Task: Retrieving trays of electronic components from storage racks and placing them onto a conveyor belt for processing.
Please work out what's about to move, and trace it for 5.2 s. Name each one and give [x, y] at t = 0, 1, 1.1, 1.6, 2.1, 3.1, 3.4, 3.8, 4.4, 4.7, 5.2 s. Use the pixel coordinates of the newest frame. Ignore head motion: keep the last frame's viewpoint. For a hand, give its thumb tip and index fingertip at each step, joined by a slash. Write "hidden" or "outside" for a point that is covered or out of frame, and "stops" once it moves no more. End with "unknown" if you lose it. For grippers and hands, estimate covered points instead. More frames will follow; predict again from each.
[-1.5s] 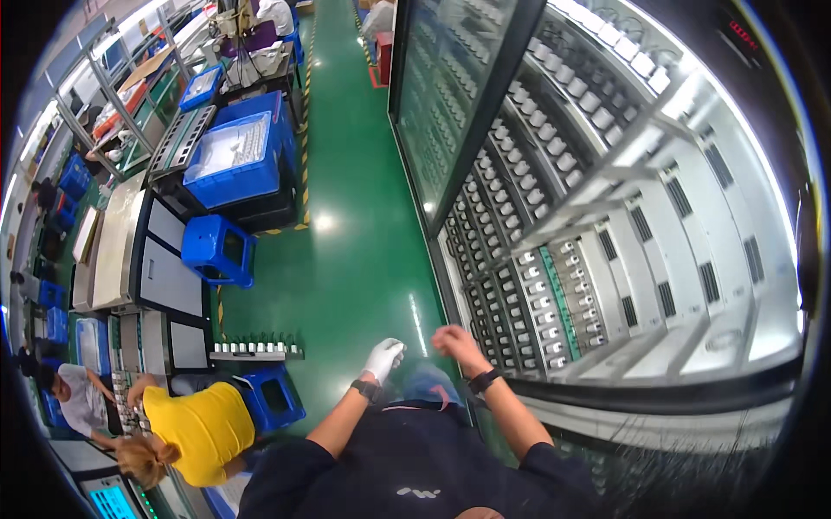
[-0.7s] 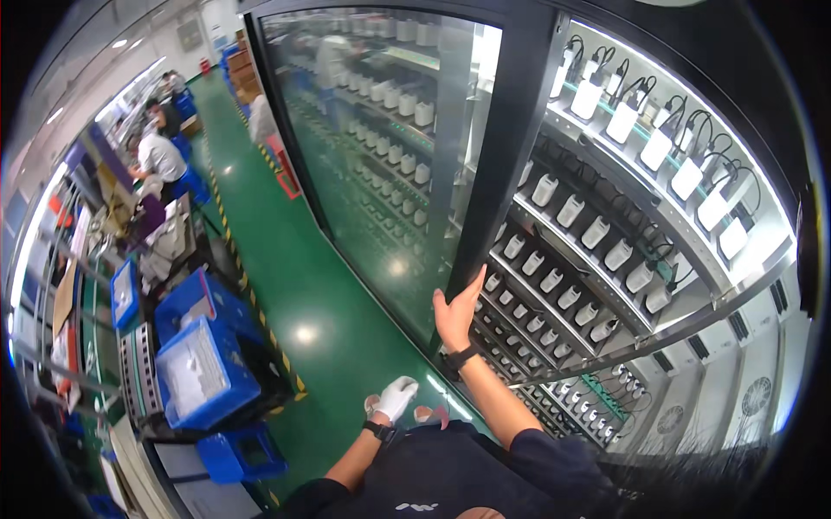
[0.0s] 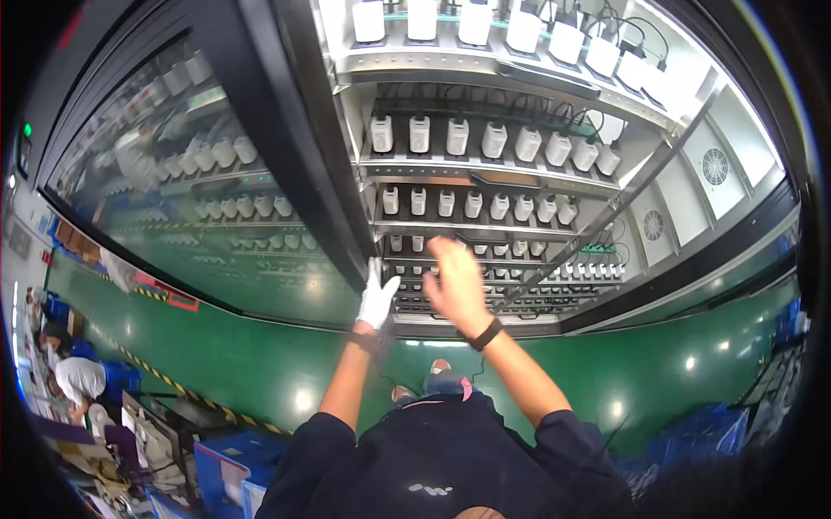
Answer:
metal tray of white chargers: [475, 205] [481, 349] [484, 352] [557, 436] [578, 465] [567, 443] [585, 456] [626, 455] [634, 446] [651, 437] [700, 419]
metal tray of white chargers: [467, 247] [467, 247] [467, 247] [467, 247] [464, 219] [502, 320] [542, 355] [585, 369] [673, 356] [699, 350] [714, 344]
black-framed sliding glass door: [214, 201] [181, 230] stops
left hand: [393, 278]/[371, 257] [436, 358]/[442, 345] [438, 361]/[445, 349] [458, 312]/[461, 289] [465, 269]/[453, 263] [479, 372]/[469, 361] [505, 378]/[498, 357] [563, 376]/[556, 362] [664, 351]/[658, 349] [689, 350]/[684, 349] [704, 347]/[703, 344]
right hand: [432, 276]/[437, 244] [449, 435]/[464, 433] [451, 441]/[467, 440] [539, 442]/[539, 455] [563, 467]/[559, 479] [560, 453]/[553, 463] [574, 459]/[566, 470] [614, 462]/[600, 473] [622, 449]/[612, 453] [641, 437]/[634, 440] [695, 421]/[685, 427]

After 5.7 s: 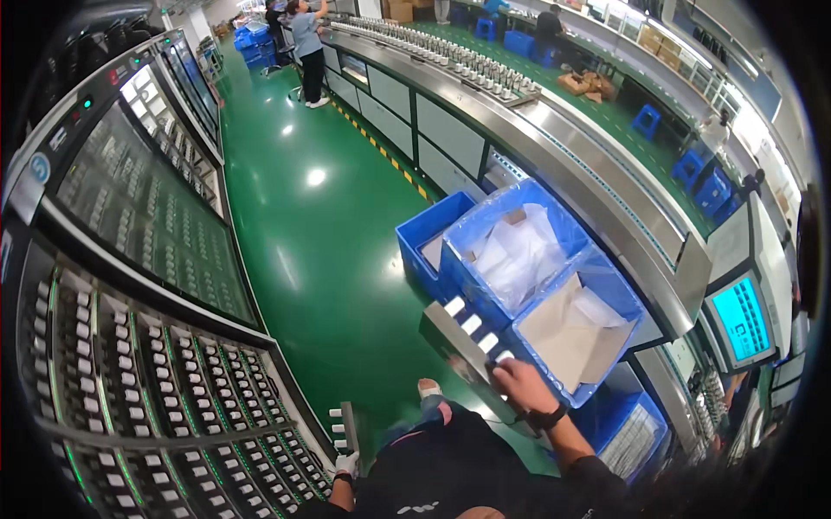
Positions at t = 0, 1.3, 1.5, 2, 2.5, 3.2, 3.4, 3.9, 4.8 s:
metal tray of white chargers: [483, 357] [472, 194] [459, 195] [390, 272] [348, 405] [445, 516] outside outside [664, 431]
metal tray of white chargers: [344, 439] [333, 168] [357, 147] [387, 124] [397, 244] [590, 444] [653, 464] [699, 437] [710, 196]
left hand: [359, 451]/[357, 459] [322, 220]/[318, 224] [345, 199]/[344, 200] [377, 183]/[379, 185] [394, 255]/[393, 251] [497, 428]/[494, 415] [530, 450]/[528, 438] [664, 383]/[669, 378] [694, 175]/[698, 175]
right hand: [499, 370]/[501, 374] [483, 197]/[492, 200] [448, 200]/[459, 204] [362, 298]/[361, 309] [329, 398]/[325, 404] outside outside outside [667, 435]/[659, 445]

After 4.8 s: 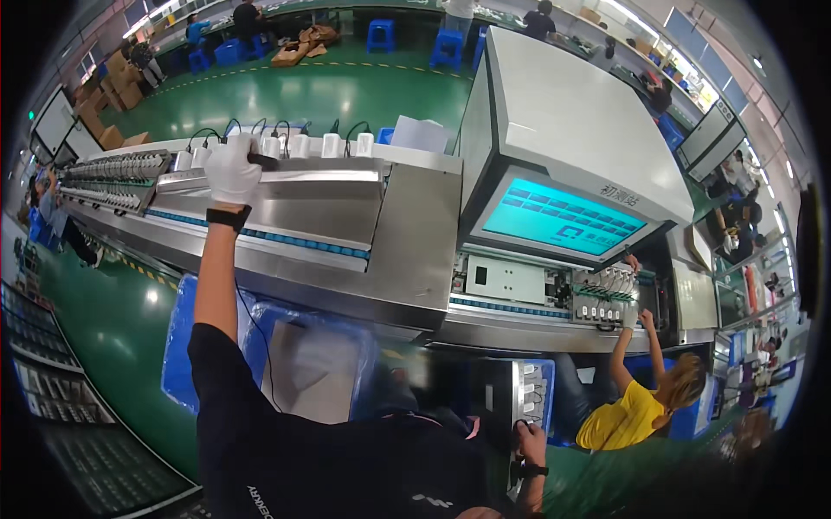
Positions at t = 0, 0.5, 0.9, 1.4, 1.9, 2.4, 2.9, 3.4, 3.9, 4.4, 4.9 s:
metal tray of white chargers: [515, 418] [516, 391] [513, 378] [505, 380] [497, 387] [524, 354] [457, 322] [374, 274] [359, 254] [360, 226] [324, 208]
metal tray of white chargers: [275, 169] [302, 141] [297, 159] [289, 207] [274, 205] [201, 188] stops
left hand: [252, 152]/[254, 147] [293, 107]/[287, 106] [292, 149]/[287, 142] [294, 255]/[279, 256] [262, 251]/[254, 249] [444, 368]/[448, 349] [423, 383]/[442, 356] [340, 321]/[352, 321] [348, 309]/[346, 302] [326, 270]/[330, 265] [317, 275]/[322, 285]
right hand: [520, 425]/[520, 435] [519, 403]/[518, 415] [513, 399]/[513, 411] [507, 397]/[506, 409] [503, 405]/[504, 416] [543, 391]/[548, 398] [442, 396]/[463, 390] [349, 345]/[349, 341] [444, 295]/[455, 275] [443, 247]/[443, 243] [392, 216]/[393, 214]

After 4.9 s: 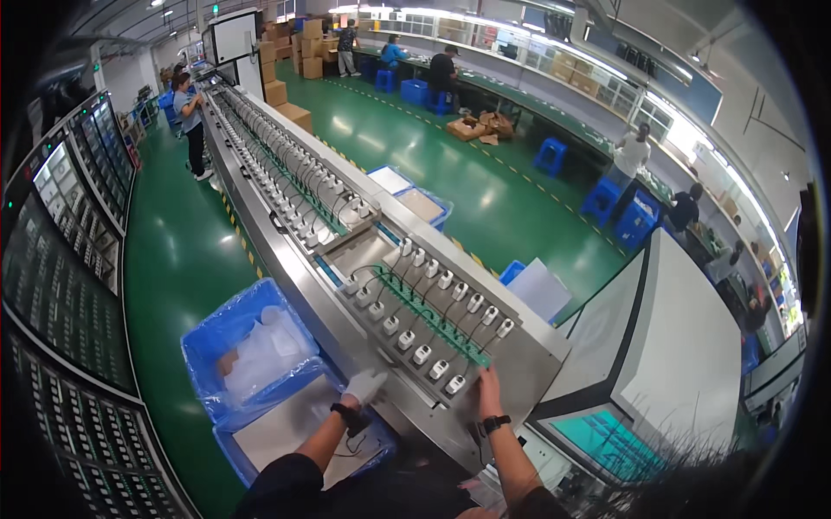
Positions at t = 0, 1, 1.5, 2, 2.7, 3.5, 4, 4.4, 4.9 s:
metal tray of white chargers: [428, 318] [403, 273] stops
left hand: [387, 375]/[385, 383] [388, 440]/[392, 442] [325, 484]/[330, 489] [252, 511]/[256, 510] [178, 484]/[181, 483] [114, 394]/[119, 395] [89, 350]/[94, 350] [104, 289]/[108, 292] [120, 235]/[125, 238]
right hand: [483, 368]/[484, 362] [368, 509]/[379, 491] outside outside outside [119, 446]/[113, 428] [96, 394]/[90, 376] [95, 326]/[98, 317] [109, 268]/[114, 261]

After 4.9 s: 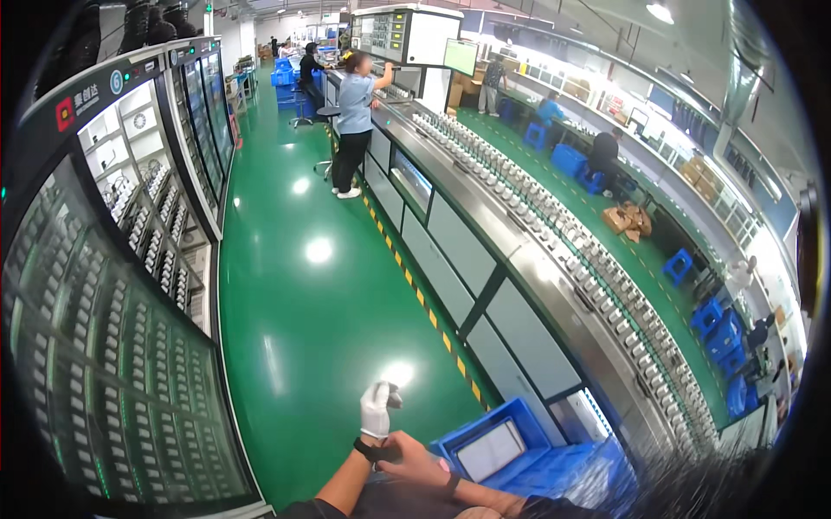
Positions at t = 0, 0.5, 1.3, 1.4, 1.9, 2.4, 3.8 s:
left hand: [383, 383]/[394, 389] [382, 288]/[387, 296] [388, 205]/[394, 210] [385, 202]/[390, 207] [414, 203]/[418, 207] [447, 211]/[450, 216] [484, 353]/[478, 352]
right hand: [380, 462]/[386, 444] [362, 346]/[357, 339] [375, 230]/[370, 243] [377, 218]/[374, 231] [413, 198]/[415, 210] [422, 188]/[430, 184] [472, 285]/[488, 296]

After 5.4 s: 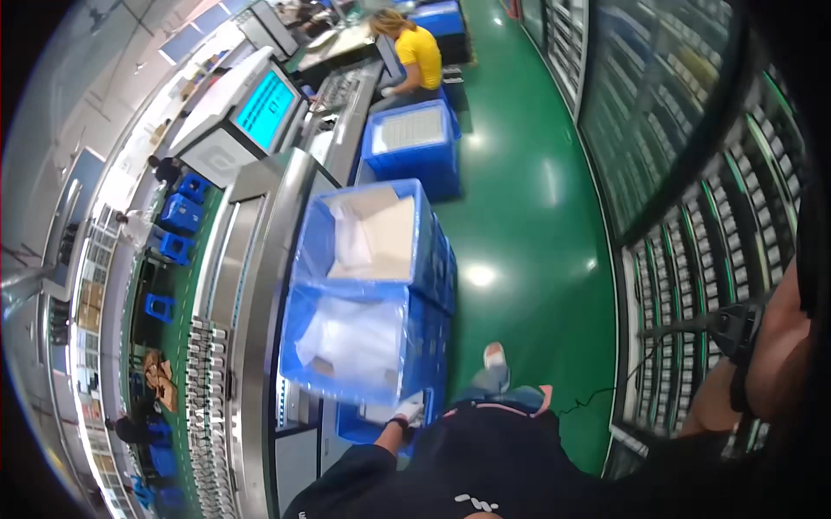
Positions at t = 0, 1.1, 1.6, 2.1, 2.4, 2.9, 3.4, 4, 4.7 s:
left hand: [426, 406]/[425, 409] [481, 228]/[479, 234] [462, 144]/[463, 149] [480, 126]/[482, 130] [472, 102]/[475, 106] [459, 87]/[461, 92] [487, 71]/[488, 73] [473, 58]/[475, 62] [480, 62]/[484, 63]
right hand: [738, 267]/[767, 183] outside outside outside outside outside outside [462, 50]/[462, 53] [436, 80]/[440, 84]

